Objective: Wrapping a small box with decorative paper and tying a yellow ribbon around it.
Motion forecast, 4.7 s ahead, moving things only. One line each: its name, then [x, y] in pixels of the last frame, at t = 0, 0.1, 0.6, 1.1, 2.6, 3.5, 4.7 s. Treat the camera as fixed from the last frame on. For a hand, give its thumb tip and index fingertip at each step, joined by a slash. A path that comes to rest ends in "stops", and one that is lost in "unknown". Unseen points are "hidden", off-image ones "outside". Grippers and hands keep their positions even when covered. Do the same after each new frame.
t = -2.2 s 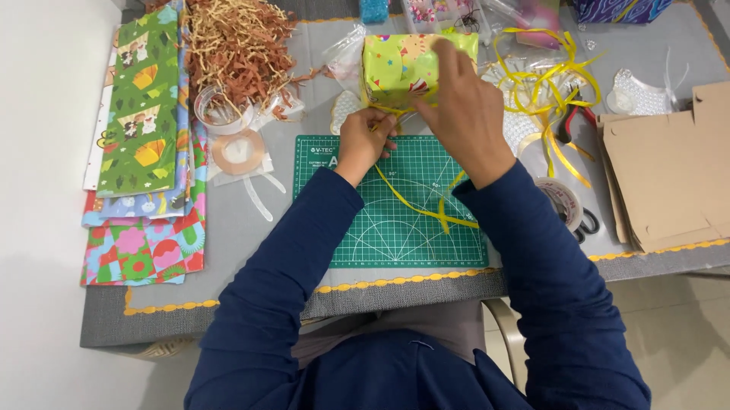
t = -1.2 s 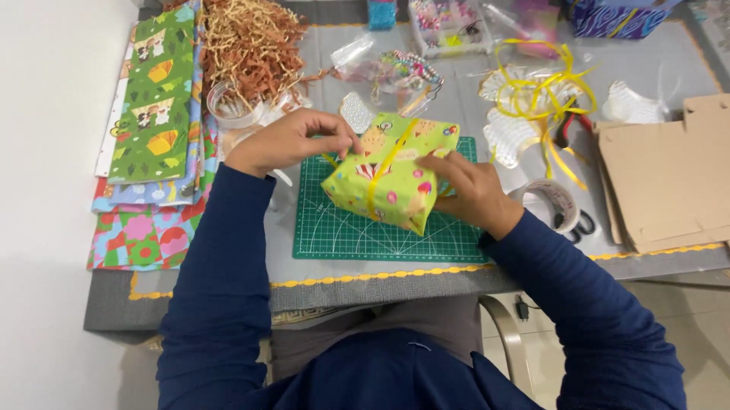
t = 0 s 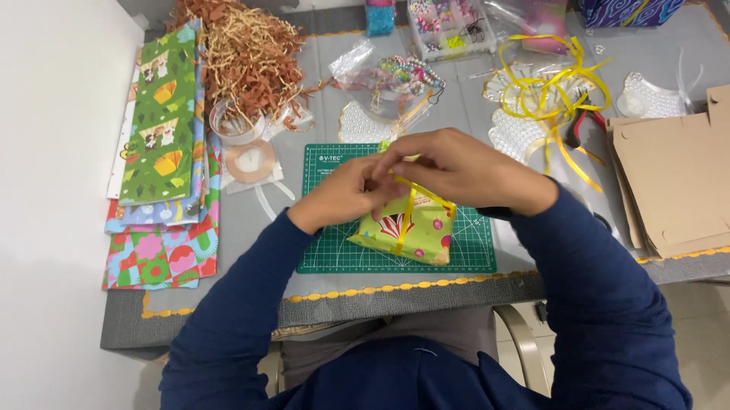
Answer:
yellow ribbon piece: [411, 196] [407, 189] [402, 186] [392, 185] [416, 192] stops
left hand: [404, 191]/[413, 176] [394, 176]/[407, 171] [395, 161]/[415, 164] [378, 151]/[407, 152] [407, 203]/[401, 204] [386, 206]/[373, 212] [403, 199]/[393, 202]
right hand: [395, 165]/[374, 178] [398, 145]/[366, 154] [412, 175]/[413, 164] [413, 181]/[402, 172] [423, 185]/[418, 181] [441, 148]/[447, 152] [426, 173]/[427, 178]

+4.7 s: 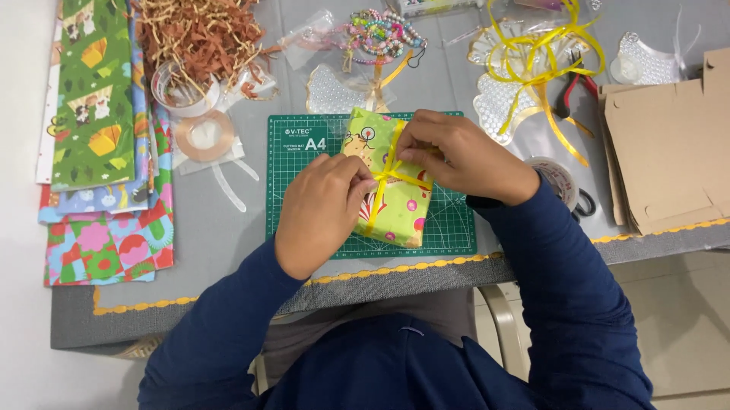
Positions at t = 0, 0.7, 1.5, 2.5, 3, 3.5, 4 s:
left hand: [376, 182]/[366, 185] [383, 198]/[385, 193] [387, 185]/[383, 184] [382, 175]/[379, 148] [382, 179]/[377, 149] [382, 184]/[383, 177] [379, 183]/[378, 175]
right hand: [401, 152]/[403, 158] [385, 156]/[392, 153] [391, 155]/[402, 153] [399, 191]/[392, 192] [394, 187]/[389, 182] [396, 179]/[400, 160] [391, 179]/[387, 174]

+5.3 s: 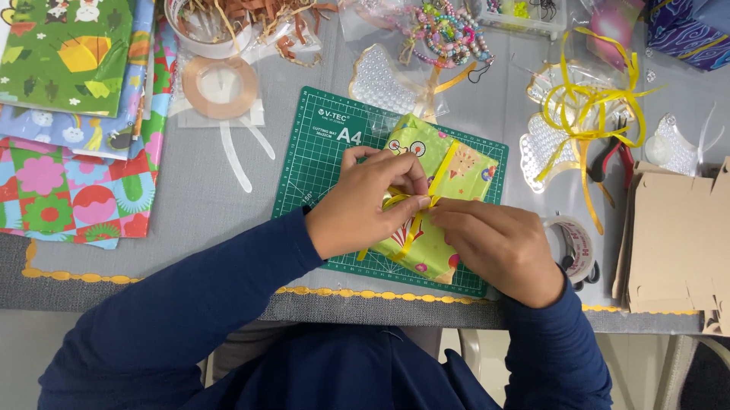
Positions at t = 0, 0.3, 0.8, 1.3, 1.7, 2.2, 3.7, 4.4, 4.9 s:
left hand: [423, 202]/[422, 196] [424, 204]/[424, 198] [427, 206]/[434, 202] [427, 205]/[448, 198] [430, 205]/[433, 204] [431, 206]/[427, 207] [414, 230]/[409, 214] [421, 227]/[422, 214] [420, 213]/[415, 203]
right hand: [447, 219]/[435, 222] [442, 215]/[435, 216] [437, 209]/[436, 199] [438, 203]/[441, 196] [433, 193]/[441, 198] [432, 201]/[442, 204] [471, 177]/[456, 173] [449, 195]/[443, 187] [448, 199]/[442, 193]

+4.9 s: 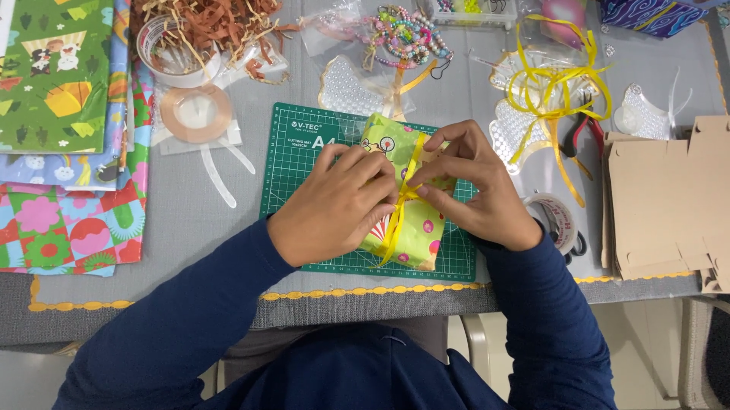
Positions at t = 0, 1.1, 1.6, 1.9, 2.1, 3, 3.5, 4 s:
yellow ribbon piece: [405, 194] [403, 204] [400, 203] [401, 206] [399, 205] [397, 201] [405, 202] [414, 212]
left hand: [394, 205]/[387, 196] [390, 214]/[381, 205] [388, 208]/[385, 203] [398, 220]/[389, 212] [391, 213]/[380, 217] [384, 208]/[370, 217] [382, 221]/[359, 222] [375, 280]/[336, 225]
right hand: [417, 188]/[410, 183] [423, 200]/[418, 198] [432, 203]/[429, 209] [420, 206]/[427, 209] [427, 201]/[432, 210] [419, 194]/[429, 204] [431, 195]/[441, 206] [484, 192]/[466, 152]

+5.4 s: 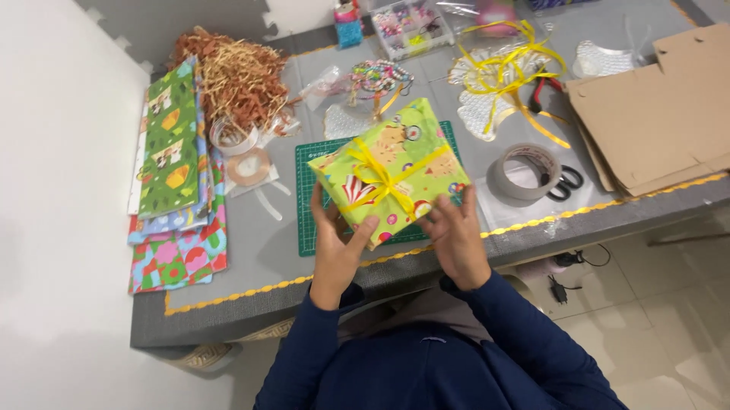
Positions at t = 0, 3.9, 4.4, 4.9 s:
right hand: [442, 200]/[450, 173] [517, 57]/outside [504, 196]/[509, 167] [500, 196]/[504, 181]

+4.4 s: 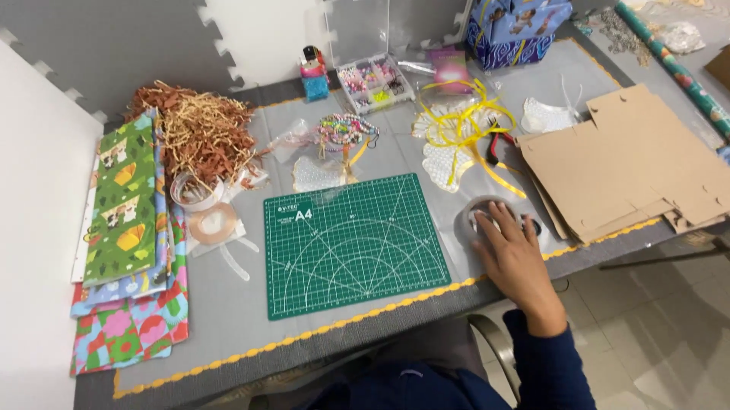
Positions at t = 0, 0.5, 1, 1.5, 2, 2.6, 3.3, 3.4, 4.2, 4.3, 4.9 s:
green A4 cutting mat: [355, 244] [355, 244] [355, 244] [357, 246] [349, 249] [346, 255] stops
clear plastic bags: [297, 139] [297, 139] [297, 139] [297, 139] [297, 139] [303, 140] [421, 35] [430, 48] [413, 65] [413, 58] [380, 41]
right hand: [473, 243]/[476, 216] [470, 244]/[472, 228] [492, 245]/[491, 235] [421, 287]/[437, 245] [408, 304]/[419, 245] [317, 182]/[334, 142] [438, 49]/[452, 24] [452, 64]/[466, 38] [397, 37]/[399, 41] [407, 1]/[416, 2] [385, 18]/[390, 14]

